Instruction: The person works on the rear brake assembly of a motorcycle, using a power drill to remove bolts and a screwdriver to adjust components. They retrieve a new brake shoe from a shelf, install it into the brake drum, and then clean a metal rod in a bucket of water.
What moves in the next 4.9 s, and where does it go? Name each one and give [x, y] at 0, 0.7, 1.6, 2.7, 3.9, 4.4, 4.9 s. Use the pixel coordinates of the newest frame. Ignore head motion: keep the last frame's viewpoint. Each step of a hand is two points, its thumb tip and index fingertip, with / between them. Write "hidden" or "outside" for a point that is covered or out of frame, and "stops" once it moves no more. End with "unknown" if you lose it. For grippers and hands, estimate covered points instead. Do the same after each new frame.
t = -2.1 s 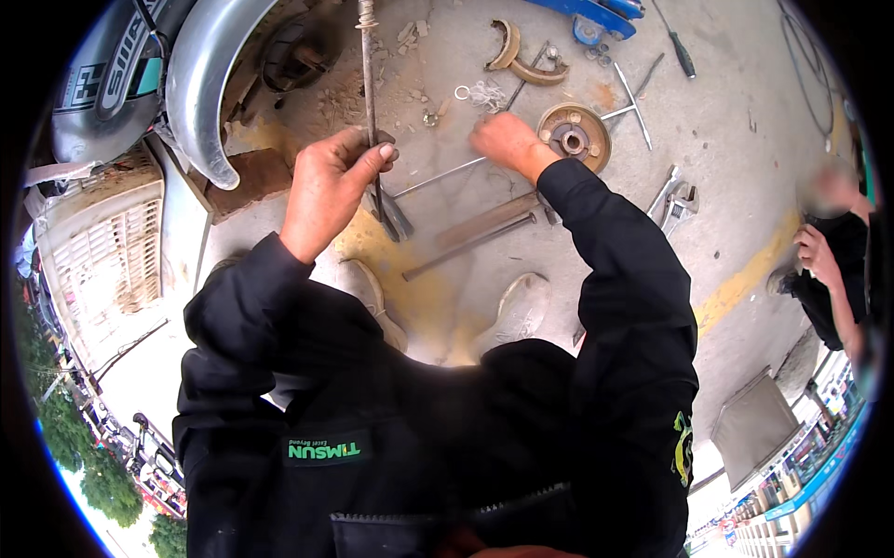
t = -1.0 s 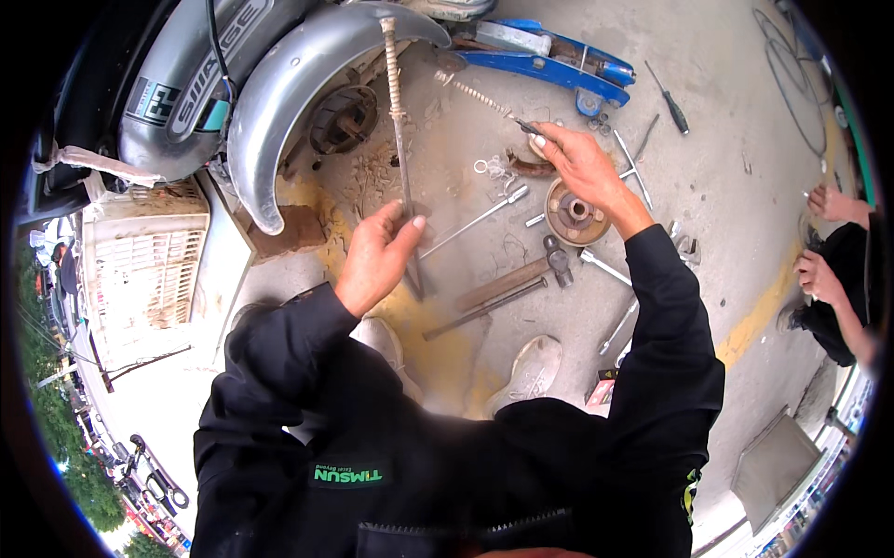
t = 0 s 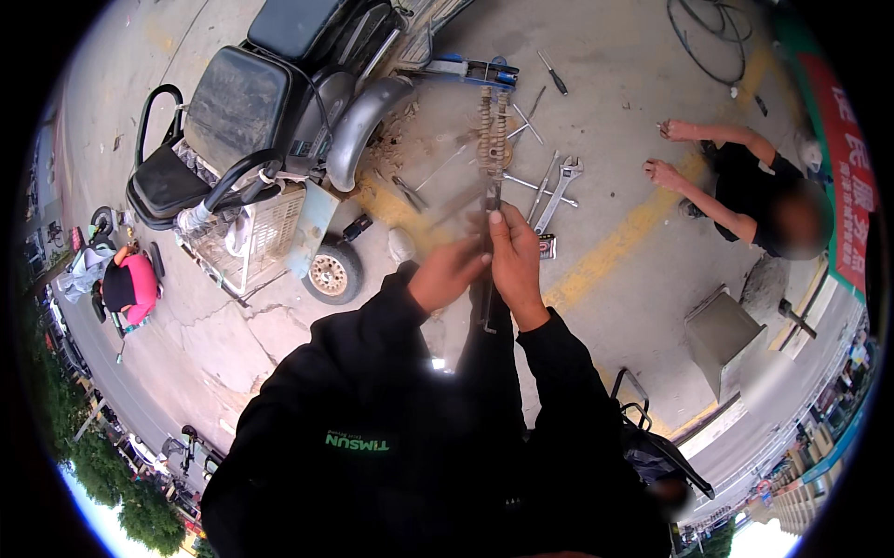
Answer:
metal brake rod with spring: [485, 195] [369, 227] [720, 77] outside hidden hidden hidden
second metal brake rod with spring: [497, 195] [404, 186] [706, 93] outside hidden hidden hidden
left hand: [480, 259]/[482, 245] [479, 286]/[492, 262] [339, 272]/[335, 277] outside outside unknown
right hand: [494, 212]/[481, 207] [516, 315]/[522, 289] [722, 182]/[688, 192] outside unknown

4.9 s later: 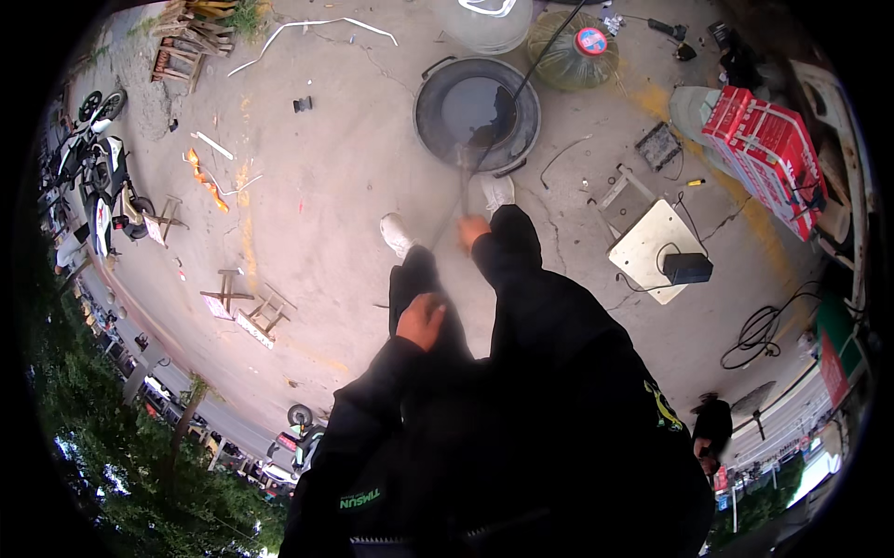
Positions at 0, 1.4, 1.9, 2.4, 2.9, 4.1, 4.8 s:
metal brake rod with spring: [464, 188] [477, 135] stops
second metal brake rod with spring: [467, 188] [481, 137] stops
large greenish plastic water jug: [574, 53] [575, 46] [572, 49] [591, 73] [548, 117] [476, 242] [477, 240]
red jug cap: [591, 40] [586, 30] [620, 169] [638, 244] stops
left hand: [438, 308]/[436, 295] [565, 69]/[558, 33] [579, 55]/[578, 23] [594, 103]/[610, 83] [553, 125]/[575, 110] [481, 180]/[478, 178] [475, 172]/[477, 177]
right hand: [455, 217]/[453, 228] [568, 41]/[583, 31] [607, 167]/[633, 176] [612, 222]/[632, 231] [610, 127]/[593, 129] [525, 284]/[505, 295] [522, 280]/[506, 296]

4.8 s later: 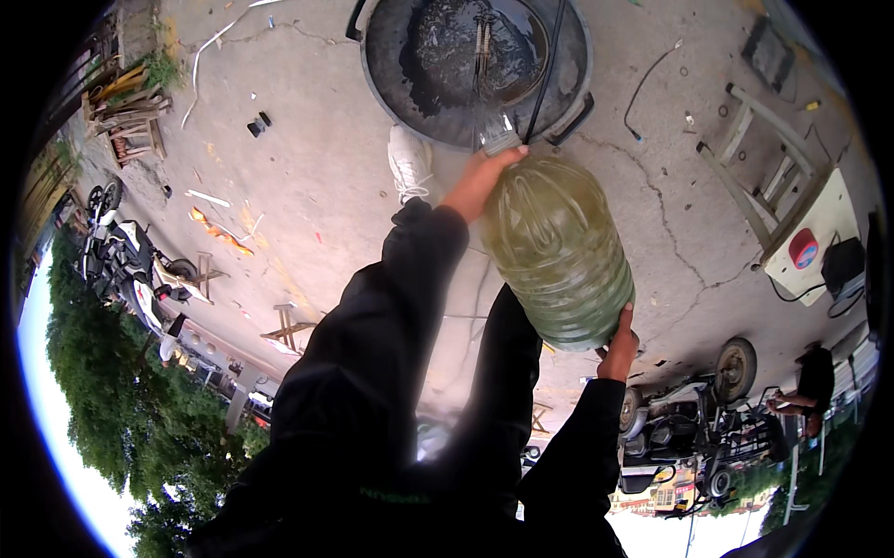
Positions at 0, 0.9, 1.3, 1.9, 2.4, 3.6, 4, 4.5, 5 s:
metal brake rod with spring: [478, 77] [478, 77] [478, 77] [478, 77] [478, 77] [476, 52] [350, 174] [383, 71] [386, 44]
second metal brake rod with spring: [485, 77] [485, 77] [485, 77] [485, 77] [485, 77] [481, 52] [349, 178] [381, 77] [386, 47]
large greenish plastic water jug: [555, 248] [561, 254] [562, 253] [583, 225] [779, 48] hidden outside stops
left hand: [522, 148]/[528, 152] [532, 148]/[537, 155] [528, 140]/[534, 146] [594, 213]/[573, 160] unknown
right hand: [632, 303]/[609, 321] [633, 322]/[611, 335] [633, 324]/[610, 338] [646, 267]/[619, 252] [642, 201]/[649, 191] [463, 90]/[471, 99] [384, 172]/[373, 181] [358, 173]/[358, 162] [533, 74]/[528, 63]

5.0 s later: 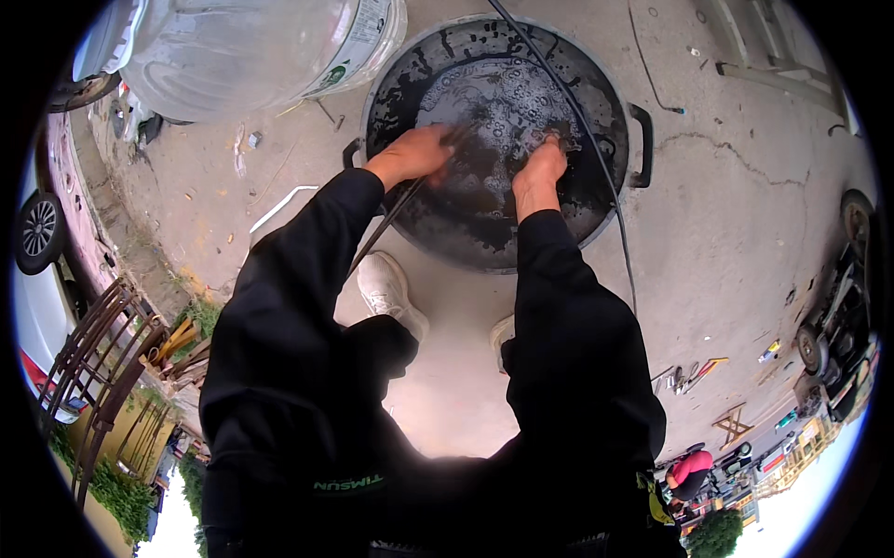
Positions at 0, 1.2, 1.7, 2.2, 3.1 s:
metal brake rod with spring: [405, 199] [412, 204] [402, 199] [404, 158] [463, 154]
second metal brake rod with spring: [408, 202] [415, 208] [406, 205] [408, 165] [467, 163]
left hand: [454, 152]/[456, 136] [463, 152]/[453, 151] [473, 152]/[474, 165] [448, 150]/[440, 155] [451, 184]/[442, 182]
right hand: [554, 131]/[541, 123] [499, 104]/[489, 114] [509, 110]/[494, 114] [499, 113]/[487, 112] [559, 129]/[569, 147]

